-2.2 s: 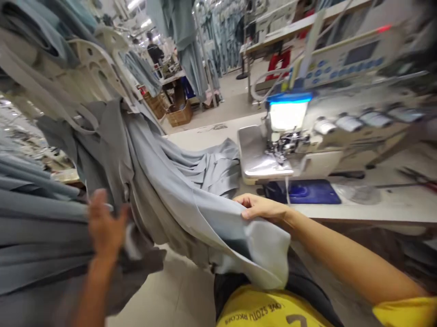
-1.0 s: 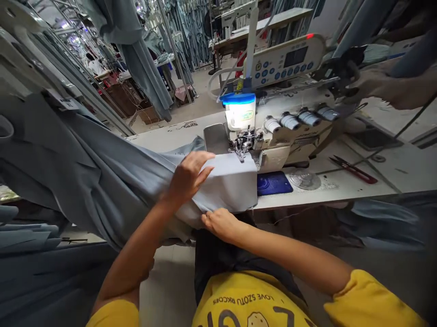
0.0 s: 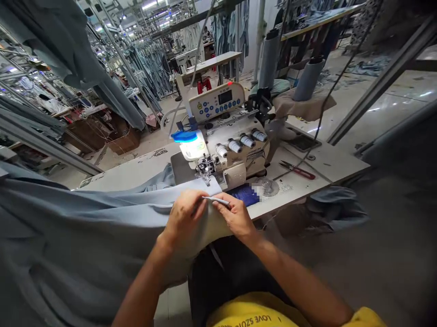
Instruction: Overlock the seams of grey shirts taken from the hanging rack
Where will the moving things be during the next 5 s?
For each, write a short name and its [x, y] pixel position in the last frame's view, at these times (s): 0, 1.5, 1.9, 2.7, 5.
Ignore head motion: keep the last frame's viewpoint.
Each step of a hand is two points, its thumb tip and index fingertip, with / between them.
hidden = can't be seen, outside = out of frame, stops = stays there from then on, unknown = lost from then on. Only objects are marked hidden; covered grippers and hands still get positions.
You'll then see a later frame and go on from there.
grey shirt: [96, 241] [143, 218] [137, 236] [138, 236] [102, 234]
left hand: [205, 203]/[208, 198] [213, 219]/[215, 211] [220, 238]/[224, 227] [222, 257]/[229, 254] [186, 164]/[182, 154]
right hand: [212, 204]/[210, 206] [219, 215]/[221, 202] [222, 246]/[229, 252] [237, 257]/[235, 267] [206, 188]/[204, 187]

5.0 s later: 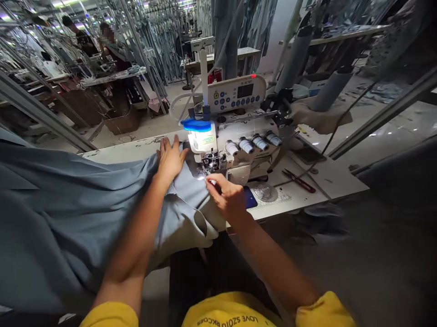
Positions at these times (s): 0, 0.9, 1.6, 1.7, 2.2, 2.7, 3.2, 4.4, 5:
grey shirt: [89, 218] [97, 217] [122, 207] [122, 208] [129, 206] [137, 217] [141, 217] [129, 209] [125, 201]
left hand: [189, 157]/[186, 146] [205, 202]/[202, 211] [203, 186]/[196, 192] [202, 182]/[195, 188] [205, 225]/[207, 213] [210, 242]/[219, 235] [211, 250]/[224, 243] [217, 253]/[224, 245] [198, 177]/[199, 166]
right hand: [208, 186]/[206, 184] [208, 220]/[210, 210] [217, 201]/[212, 186] [216, 195]/[213, 179] [222, 212]/[225, 197] [222, 249]/[226, 256] [226, 249]/[238, 264] [224, 249]/[217, 248] [224, 215]/[216, 214]

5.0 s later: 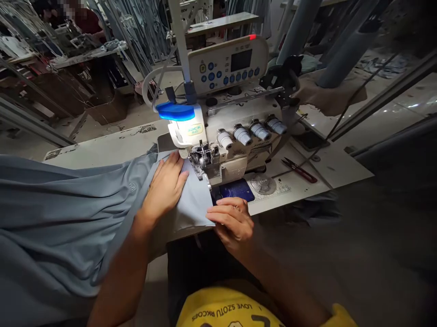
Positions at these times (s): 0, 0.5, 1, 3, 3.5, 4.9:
grey shirt: [89, 213] [76, 220] [55, 218] [64, 157] stops
left hand: [186, 172]/[187, 159] [179, 140]/[179, 135] [174, 116]/[171, 118] unknown
right hand: [216, 217]/[206, 218] [207, 179]/[203, 183] [235, 210]/[229, 208] outside outside unknown

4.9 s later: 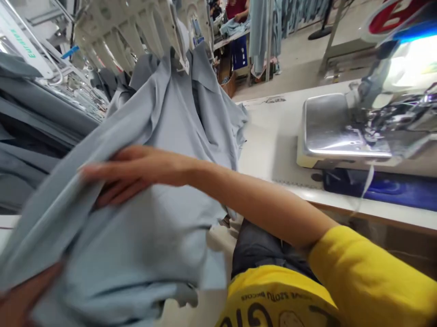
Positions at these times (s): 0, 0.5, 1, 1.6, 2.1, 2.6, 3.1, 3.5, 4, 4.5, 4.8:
grey shirt: [137, 191] [81, 179] [202, 145] [225, 130] [244, 123] [257, 131] [261, 119] [260, 124] [262, 125] [262, 128] [263, 136]
right hand: [125, 154]/[126, 165] [167, 193]/[160, 211] [301, 178]/[301, 184] [408, 128]/[409, 122] [372, 187]/[370, 194] [371, 131]/[353, 135] [387, 148]/[371, 155] [389, 146]/[391, 145] [395, 146]/[394, 139] [385, 175]/[401, 167] [348, 199]/[351, 206]

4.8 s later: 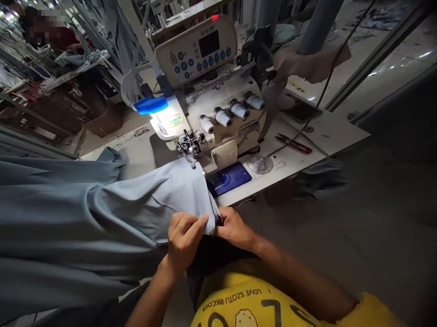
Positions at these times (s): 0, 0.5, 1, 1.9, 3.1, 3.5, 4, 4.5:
grey shirt: [92, 232] [97, 235] [92, 232] [107, 212] [49, 243] [56, 247] [22, 261] [64, 233]
left hand: [199, 221]/[208, 215] [207, 242]/[215, 238] [212, 238]/[208, 232] [177, 183]/[187, 164] [162, 145]/[157, 132] [169, 163]/[166, 150] [185, 209]/[189, 180] [182, 167]/[179, 174]
right hand: [204, 224]/[209, 225] [221, 240]/[239, 252] [220, 234]/[213, 235] [203, 170]/[199, 170] [183, 171]/[182, 174] [198, 156]/[200, 152] [193, 211]/[193, 219] [194, 173]/[198, 169]

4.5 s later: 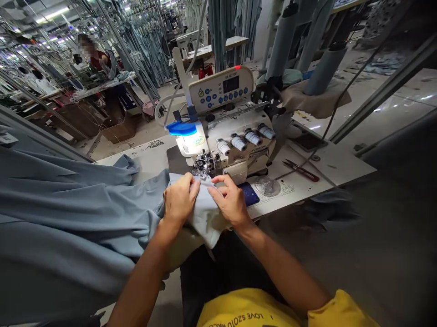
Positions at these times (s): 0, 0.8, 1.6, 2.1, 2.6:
grey shirt: [89, 232] [112, 223] [120, 233] [112, 236] [100, 231]
left hand: [197, 182]/[192, 189] [213, 220]/[209, 208] [212, 261]/[221, 257] [217, 267]/[223, 264] [209, 249]/[214, 233]
right hand: [208, 189]/[211, 186] [212, 220]/[213, 198] [226, 261]/[243, 271] [231, 253]/[227, 253] [222, 253]/[214, 254]

